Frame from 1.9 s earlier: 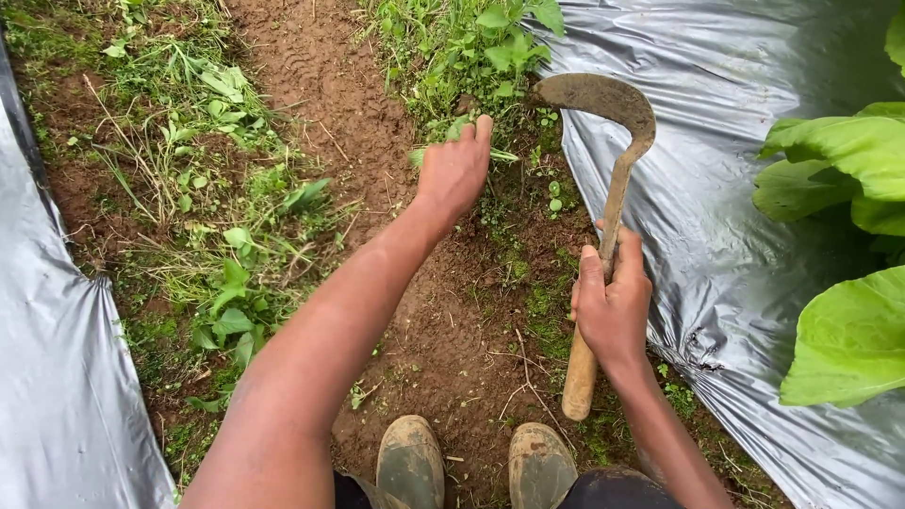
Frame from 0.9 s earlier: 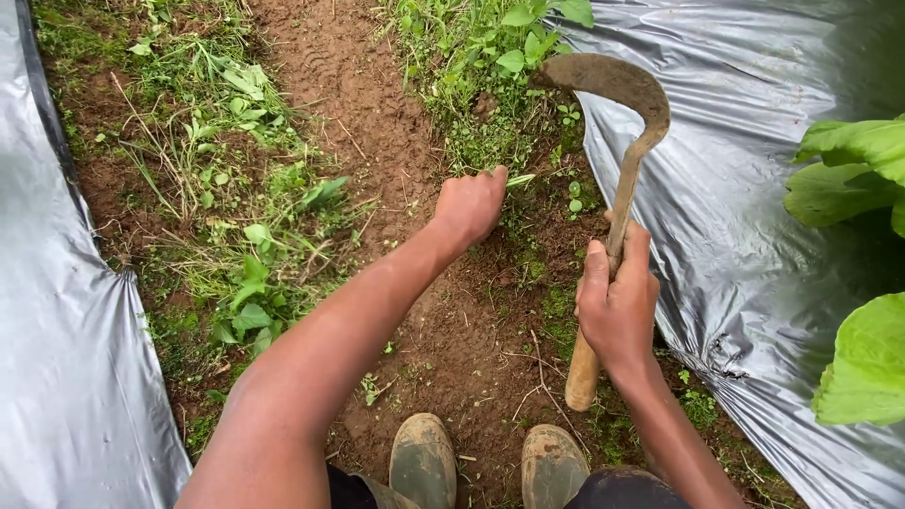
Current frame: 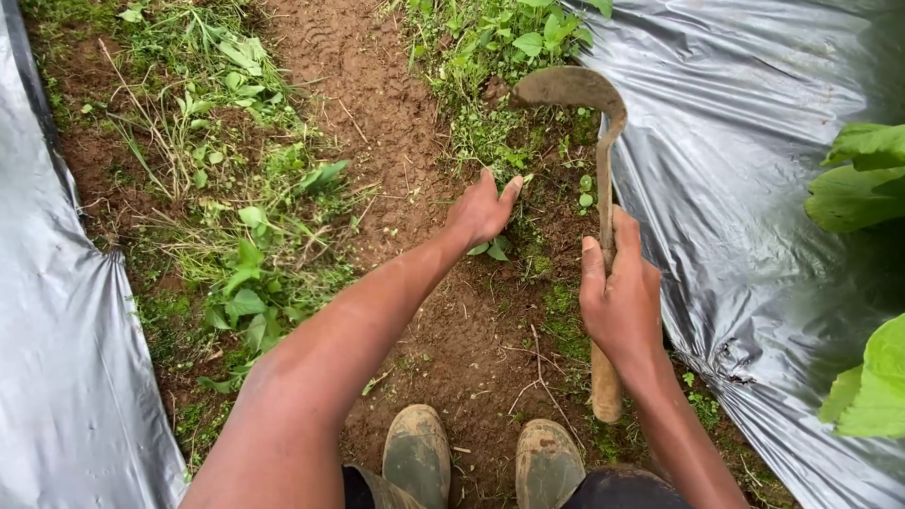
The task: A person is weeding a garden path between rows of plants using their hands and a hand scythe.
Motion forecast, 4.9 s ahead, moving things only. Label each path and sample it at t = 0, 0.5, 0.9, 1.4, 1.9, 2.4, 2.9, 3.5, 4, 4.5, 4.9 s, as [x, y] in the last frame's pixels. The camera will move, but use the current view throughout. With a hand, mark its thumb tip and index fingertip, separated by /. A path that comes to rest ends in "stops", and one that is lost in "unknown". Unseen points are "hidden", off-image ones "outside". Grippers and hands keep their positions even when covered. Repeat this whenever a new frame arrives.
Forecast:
sickle with wooden handle: [605, 215] [610, 217] [614, 228] [617, 265] [727, 203] [714, 201] [709, 205] [709, 210] [710, 209] [707, 210] [684, 216]
handful of leafy weeds: [491, 245] [490, 253] [491, 264] [475, 275] [410, 220] [268, 339] hidden hidden hidden hidden hidden
left hand: [517, 190]/[491, 184] [506, 197]/[511, 199] [510, 208]/[515, 212] [503, 231]/[504, 222] [422, 256]/[419, 262] [521, 222]/[486, 177] [499, 191]/[476, 232] [426, 274]/[392, 265] [425, 264]/[469, 243] [396, 287]/[384, 302] [475, 226]/[457, 182]
right hand: [583, 244]/[602, 209] [585, 259]/[603, 217] [599, 259]/[615, 213] [608, 289]/[618, 250] [708, 233]/[714, 198] [693, 236]/[707, 195] [690, 239]/[704, 199] [690, 241]/[701, 201] [687, 239]/[701, 201] [686, 240]/[699, 202] [668, 248]/[679, 208]

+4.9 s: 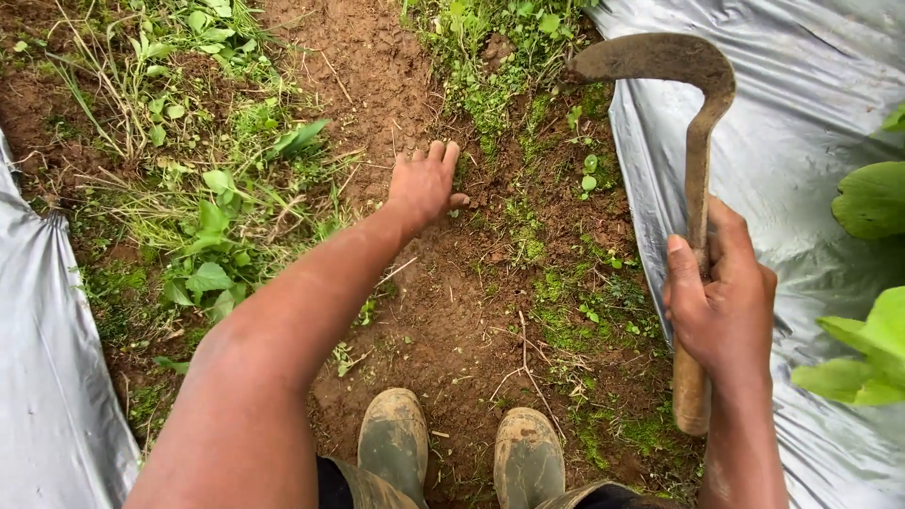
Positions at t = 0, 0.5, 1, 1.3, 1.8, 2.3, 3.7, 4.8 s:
sickle with wooden handle: [697, 209] [693, 212] [694, 213] [695, 220] [798, 156] [854, 109] [723, 137] [854, 139]
left hand: [466, 205]/[448, 155] [408, 206]/[414, 211] [405, 284]/[403, 237] [368, 292]/[342, 307] [506, 219]/[481, 214] [545, 138]/[548, 152] [332, 311]/[348, 318] [491, 204]/[498, 193]
right hand: [676, 244]/[692, 200] [673, 247]/[689, 200] [672, 246]/[683, 208] [675, 247]/[687, 203] [762, 178]/[772, 147] [813, 118]/[831, 115] [693, 155]/[709, 137] [798, 164]/[810, 126]

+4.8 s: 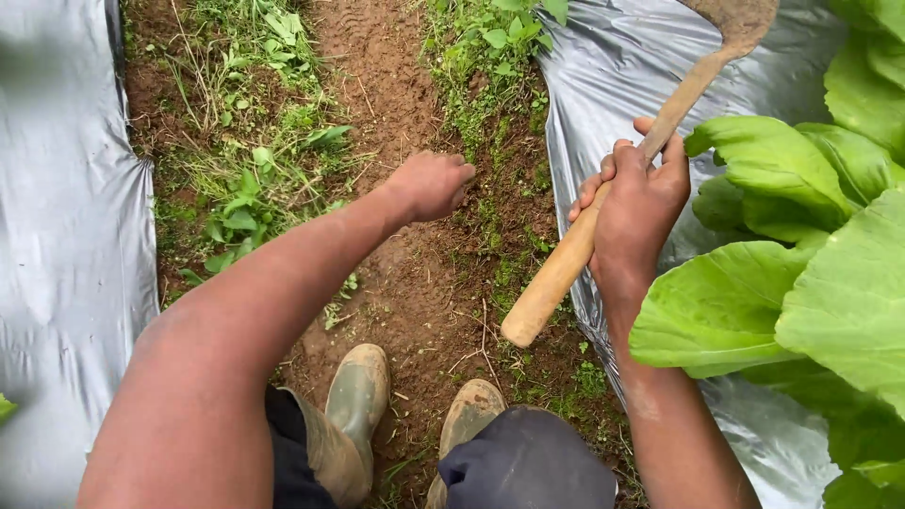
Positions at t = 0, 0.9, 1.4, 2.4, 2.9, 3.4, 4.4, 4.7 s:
sickle with wooden handle: [658, 136] [584, 76] [592, 105] [552, 168] [562, 173] [603, 137] [556, 147] [545, 146]
left hand: [455, 189]/[466, 185] [492, 74]/[516, 48] [500, 87]/[493, 93] [488, 104]/[496, 108] [489, 111]/[498, 108] [543, 91]/[508, 101] [489, 87]/[482, 105] [488, 92]/[481, 109]
right hand: [621, 150]/[635, 127] [550, 98]/[564, 71] [562, 132]/[567, 119] [545, 170]/[545, 169] [551, 179]/[564, 174] [590, 143]/[581, 145] [549, 149]/[545, 152] [536, 148]/[532, 152]

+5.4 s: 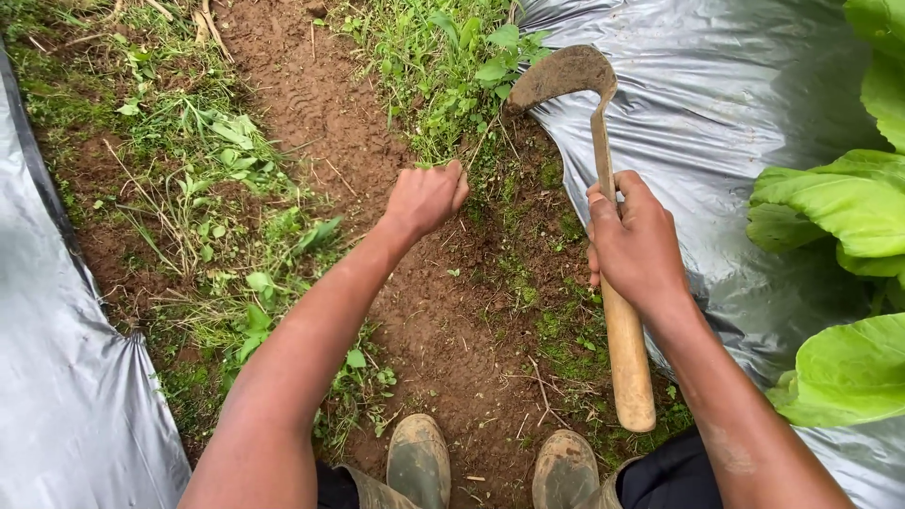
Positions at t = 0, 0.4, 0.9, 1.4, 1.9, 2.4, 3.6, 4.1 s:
sickle with wooden handle: [608, 195] [576, 187] [532, 192] [499, 200] [517, 204] [538, 211] [499, 220] [558, 220]
clump of small weeds and grass: [441, 144] [441, 144] [399, 137] [391, 150] [400, 164] [415, 183] [427, 193] [448, 198]
left hand: [463, 179]/[451, 188] [464, 168]/[443, 146] [445, 165]/[429, 165] [449, 180]/[444, 184] [451, 186]/[449, 194] [452, 200]/[451, 207] [460, 208]/[460, 211] [456, 212]/[454, 214]
right hand: [600, 200]/[587, 198] [569, 197]/[556, 188] [520, 202]/[513, 195] [485, 207]/[487, 195] [505, 213]/[512, 193] [528, 215]/[542, 188] [487, 224]/[487, 202] [547, 241]/[552, 201]

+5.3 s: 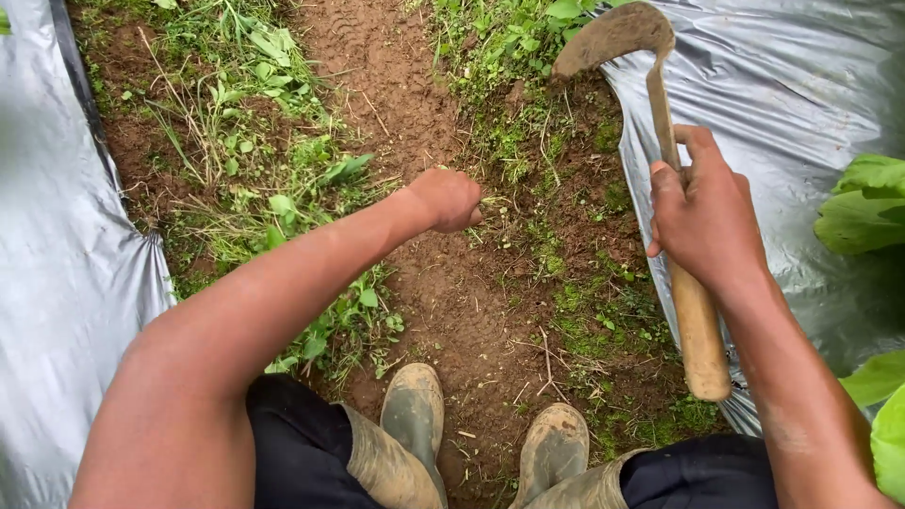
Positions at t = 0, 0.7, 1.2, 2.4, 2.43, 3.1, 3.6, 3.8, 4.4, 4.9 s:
sickle with wooden handle: [672, 167] [690, 156] [758, 129] [755, 104] [755, 106] [749, 102] [750, 103] [748, 104] [742, 108] [738, 108]
clump of small weeds and grass: [484, 206] [349, 262] [328, 321] hidden hidden hidden hidden hidden hidden hidden
left hand: [484, 222]/[457, 218] [365, 266]/[340, 240] [356, 318]/[361, 293] [439, 150]/[443, 163] [441, 154]/[437, 162] [461, 111]/[482, 92] [465, 95]/[465, 55] [469, 91]/[459, 95] [476, 102]/[458, 141] [465, 182]/[443, 198]
right hand: [656, 168]/[658, 146] [676, 163]/[674, 141] [733, 135]/[736, 124] [739, 131]/[731, 128] [738, 131]/[731, 128] [732, 124]/[727, 125] [729, 127]/[728, 130] [727, 124]/[725, 131] [723, 123]/[721, 135] [720, 125]/[720, 138]

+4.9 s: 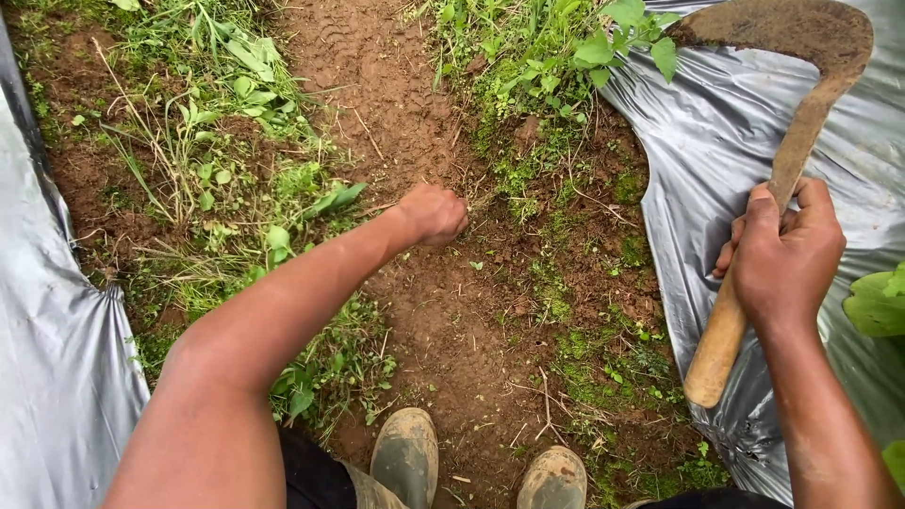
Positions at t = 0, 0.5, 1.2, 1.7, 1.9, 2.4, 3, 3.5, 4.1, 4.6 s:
sickle with wooden handle: [782, 177] [781, 182] [794, 178] [795, 132] [838, 95] [783, 193] [668, 189] [694, 177] [742, 126] [787, 158]
broad-leaved weed plant: [622, 37] [622, 37] [622, 37] [622, 37] [622, 37] [519, 39] [529, 43] [529, 43] [536, 32] [557, 7]
left hand: [470, 216]/[446, 234] [427, 247]/[386, 271] [380, 349]/[367, 329] [619, 148]/[633, 150] [649, 80]/[668, 37] [549, 90]/[533, 80] [535, 112]/[526, 100] [529, 95]/[524, 86] [528, 92]/[524, 89] [629, 60]/[546, 79]
right hand: [761, 191]/[761, 206] [765, 194]/[764, 206] [768, 195]/[769, 198] [759, 148]/[773, 137] [793, 115]/[805, 99] [744, 232]/[743, 195] [664, 194]/[668, 158] [682, 188]/[684, 160] [714, 157]/[727, 113] [758, 185]/[753, 153]

